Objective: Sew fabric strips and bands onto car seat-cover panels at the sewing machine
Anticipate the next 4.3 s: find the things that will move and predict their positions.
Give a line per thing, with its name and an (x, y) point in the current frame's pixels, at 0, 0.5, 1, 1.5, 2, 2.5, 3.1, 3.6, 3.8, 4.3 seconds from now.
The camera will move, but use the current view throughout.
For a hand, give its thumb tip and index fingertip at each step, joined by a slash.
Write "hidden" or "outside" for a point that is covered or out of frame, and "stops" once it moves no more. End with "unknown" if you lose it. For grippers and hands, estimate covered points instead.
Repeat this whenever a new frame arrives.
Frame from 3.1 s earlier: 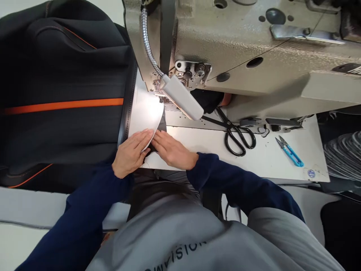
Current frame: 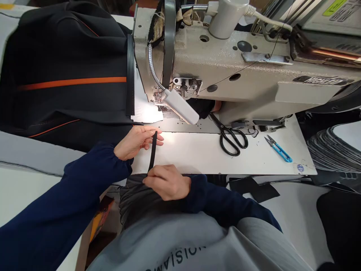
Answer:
black and grey seat cover with orange stripe: (73, 83) (73, 83) (73, 83) (73, 83) (73, 79) (78, 80) (72, 75) (65, 76) (63, 78) (50, 81)
short black fabric strip: (153, 151) (160, 142) (163, 136) (147, 115) hidden hidden hidden (145, 100) stops
left hand: (161, 130)/(161, 135) (163, 131)/(164, 133) (160, 139)/(164, 120) (145, 117)/(143, 120) (152, 109)/(154, 105) (152, 120)/(159, 113) (149, 115)/(157, 108) (137, 97)/(144, 92) (120, 75)/(122, 73) (132, 87)/(129, 88)
right hand: (149, 181)/(143, 183) (160, 142)/(164, 148) (163, 137)/(164, 137) (150, 134)/(152, 124) (147, 137)/(151, 123) (149, 139)/(151, 126) (150, 136)/(151, 126) (153, 133)/(154, 132) (154, 134)/(157, 136) (157, 134)/(156, 135)

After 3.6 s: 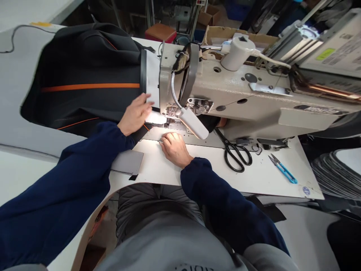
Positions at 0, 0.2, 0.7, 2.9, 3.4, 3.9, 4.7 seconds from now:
black and grey seat cover with orange stripe: (90, 87) (85, 87) (74, 89) (7, 199) outside (30, 177) (46, 161)
left hand: (149, 108)/(155, 104) (135, 87)/(136, 85) (143, 98)/(141, 98) outside/(4, 206) (63, 168)/(76, 175) (65, 159)/(56, 168) (103, 178)/(113, 164)

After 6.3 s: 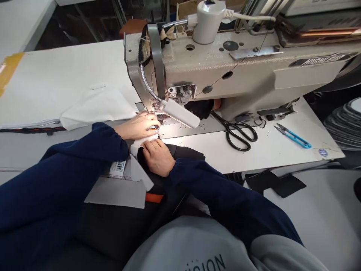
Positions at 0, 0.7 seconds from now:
right hand: (143, 154)/(141, 148) (159, 142)/(158, 133)

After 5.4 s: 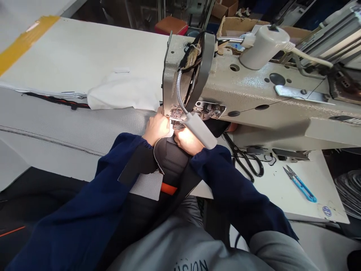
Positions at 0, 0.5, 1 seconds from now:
left hand: (167, 122)/(168, 121) (173, 128)/(171, 126) (161, 127)/(167, 127)

